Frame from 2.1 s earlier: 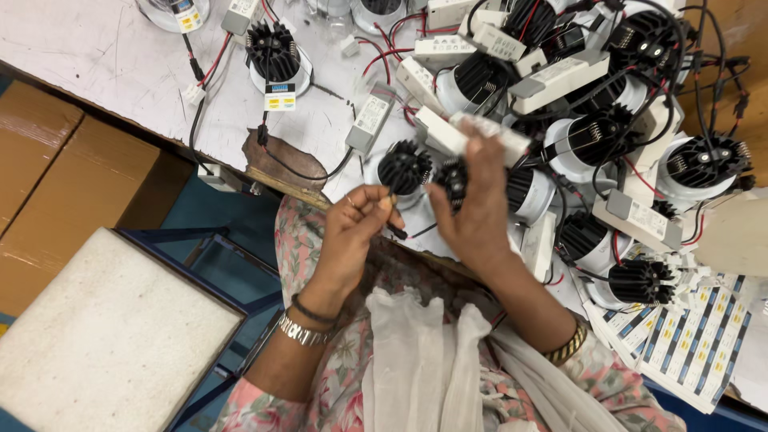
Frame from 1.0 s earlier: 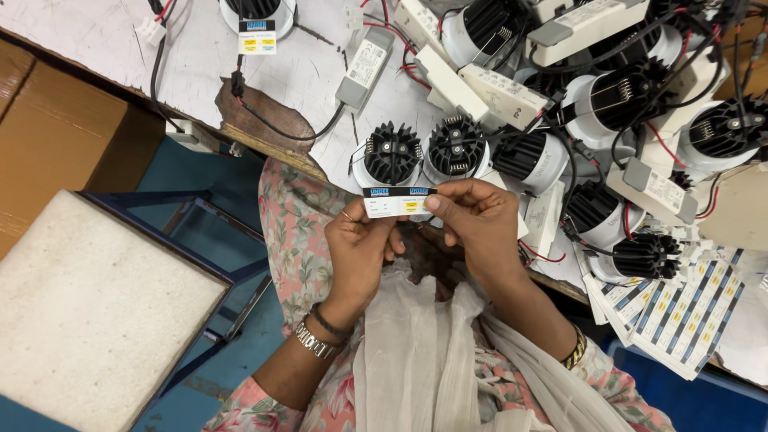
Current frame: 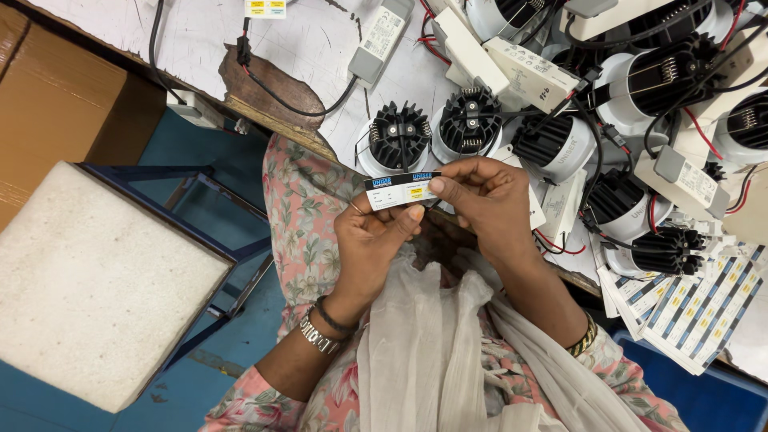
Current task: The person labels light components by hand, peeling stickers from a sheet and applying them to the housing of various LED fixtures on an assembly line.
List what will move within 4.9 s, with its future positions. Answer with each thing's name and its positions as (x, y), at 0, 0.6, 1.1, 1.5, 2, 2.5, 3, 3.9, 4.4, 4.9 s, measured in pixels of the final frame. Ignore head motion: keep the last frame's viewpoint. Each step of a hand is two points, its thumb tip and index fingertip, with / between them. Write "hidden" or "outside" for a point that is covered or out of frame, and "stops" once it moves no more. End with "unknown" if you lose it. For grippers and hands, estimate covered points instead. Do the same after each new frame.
black-finned white LED downlight: (397, 138) (397, 138) (398, 141) (398, 145) (396, 146) (393, 147) (392, 148) (389, 154) (376, 141) (365, 149)
black-finned white LED downlight: (468, 124) (468, 124) (468, 124) (468, 124) (468, 124) (468, 124) (468, 124) (468, 124) (468, 124) (419, 129)
white, blue and yellow sticker: (401, 191) (402, 191) (416, 188) (432, 189) (437, 183) (434, 184) (431, 185) (437, 192) (433, 193) (422, 190)
left hand: (415, 211)/(408, 199) (397, 193)/(406, 196) (395, 190)/(380, 182) (401, 199)/(413, 191) (419, 202)/(419, 188) (417, 201)/(415, 184) (420, 202)/(419, 183) (419, 193)/(422, 201) (398, 178)/(399, 195) (396, 180)/(395, 203)
right hand: (435, 183)/(438, 175) (432, 180)/(436, 174) (430, 182)/(435, 175) (433, 182)/(436, 178) (431, 183)/(438, 171) (431, 186)/(444, 162) (431, 184)/(440, 162) (436, 186)/(430, 190) (475, 138)/(464, 106) (434, 151)/(408, 114)

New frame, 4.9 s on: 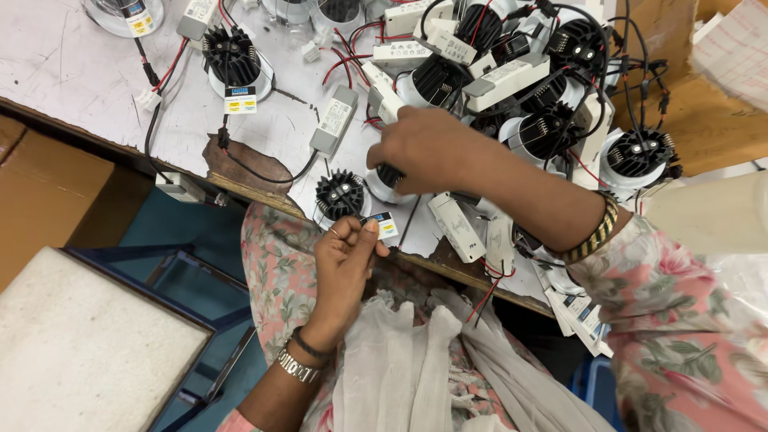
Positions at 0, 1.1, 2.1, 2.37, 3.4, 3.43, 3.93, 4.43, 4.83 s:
black-finned white LED downlight: (341, 197) (290, 82) stops
black-finned white LED downlight: (386, 179) (398, 164) (390, 169) (405, 185) (367, 170) (368, 170) (393, 172) (469, 165) (469, 165)
white, blue and yellow sticker: (383, 226) (303, 127) stops
left hand: (371, 224)/(371, 244) (379, 197)/(352, 145) (384, 185)/(374, 151) (390, 205)/(395, 170) (369, 198)/(381, 139) (370, 198)/(381, 138) (383, 202)/(385, 133) (397, 199)/(396, 145) (464, 218)/(490, 209)
right hand: (403, 197)/(378, 166) (389, 192)/(385, 131) (468, 197)/(481, 181) (504, 137)/(504, 131) (459, 194)/(459, 179) (450, 205)/(448, 189) (429, 249)/(406, 221) unknown

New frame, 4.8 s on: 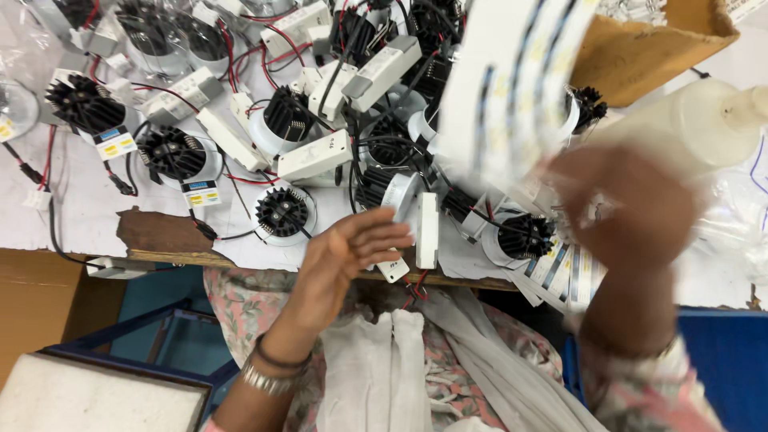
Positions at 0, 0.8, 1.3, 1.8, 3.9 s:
sheet of stickers: (514, 84) (462, 200) (483, 182) (468, 198) hidden
left hand: (349, 238)/(386, 214) (421, 223)/(405, 158) (428, 206)/(420, 157) (432, 205)/(431, 167) unknown
right hand: (559, 179)/(541, 168) (435, 220)/(441, 189) (435, 215)/(449, 212) (439, 227)/(454, 213) (557, 284)/(578, 285)

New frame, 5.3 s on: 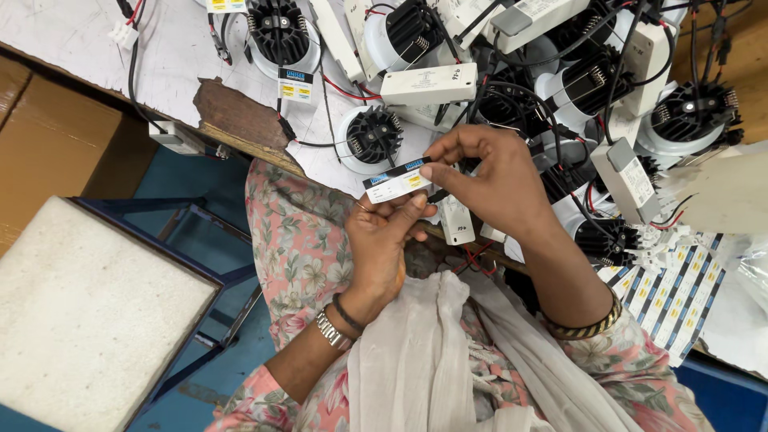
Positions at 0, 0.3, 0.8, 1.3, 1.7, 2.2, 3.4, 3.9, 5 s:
white, blue and yellow sticker: (398, 181) (410, 186) (418, 169) (419, 179) (390, 194) (387, 198) (392, 199) (392, 195) (398, 191)
left hand: (416, 199)/(410, 187) (421, 203)/(416, 190) (418, 199)/(417, 190) (386, 200)/(387, 190) (394, 207)/(388, 196) (410, 213)/(389, 194) (410, 206)/(392, 193) (385, 195)/(389, 196) (394, 207)/(375, 185)
right hand: (427, 174)/(432, 160) (439, 171)/(444, 112) (454, 158)/(460, 104) (435, 178)/(439, 147) (413, 190)/(428, 142) (413, 195)/(431, 148) (418, 194)/(435, 140) (415, 191)/(434, 140) (415, 196)/(440, 132)

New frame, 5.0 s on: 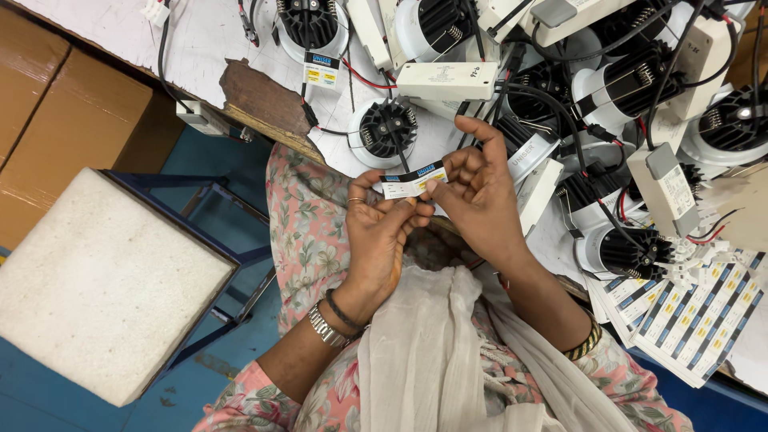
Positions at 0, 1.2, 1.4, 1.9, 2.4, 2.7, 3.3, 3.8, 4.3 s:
black-finned white LED downlight: (384, 132) (380, 130) (379, 132) (379, 133) (379, 134) (378, 133) (376, 133) (372, 139) (371, 141)
left hand: (408, 198)/(390, 174) (410, 192)/(405, 172) (412, 189)/(407, 170) (412, 179)/(408, 160) (412, 178)/(408, 162) (413, 179)/(408, 163) (408, 180)/(405, 166) (411, 186)/(412, 181) (406, 183)/(404, 181)
right hand: (431, 188)/(459, 123) (429, 182)/(455, 122) (429, 180)/(455, 122) (427, 180)/(453, 120) (432, 183)/(467, 120) (432, 179)/(469, 115) (438, 166)/(478, 102) (423, 164)/(438, 116) (431, 171)/(444, 115)

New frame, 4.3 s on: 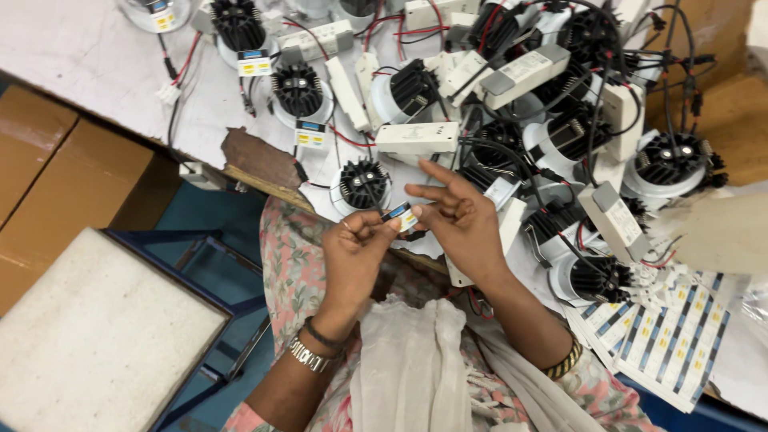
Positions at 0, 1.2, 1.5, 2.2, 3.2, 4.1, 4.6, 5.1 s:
black-finned white LED downlight: (362, 187) (401, 190) (402, 190) (409, 176) stops
white, blue and yellow sticker: (402, 217) (427, 234) (429, 229) (427, 223) (432, 222) (450, 220) (445, 201) (445, 201)
white LED driver box: (347, 92) (347, 92) (347, 92) (346, 66) (249, 10) stops
white LED driver box: (416, 138) (416, 138) (416, 138) (416, 138) (416, 138) (436, 118) (464, 141) (463, 138)
left hand: (396, 223)/(394, 221) (438, 238)/(414, 246) (430, 230)/(417, 242) (359, 76)/(359, 69) (332, 111)/(339, 92) (371, 92)/(377, 66) (587, 209)/(612, 185) (572, 223)/(615, 172)
right hand: (417, 211)/(426, 162) (446, 217)/(423, 200) (452, 213)/(426, 197) (469, 225)/(446, 215) (463, 228)/(443, 216) (488, 239)/(475, 224) (536, 215)/(556, 181) (592, 208)/(588, 209)

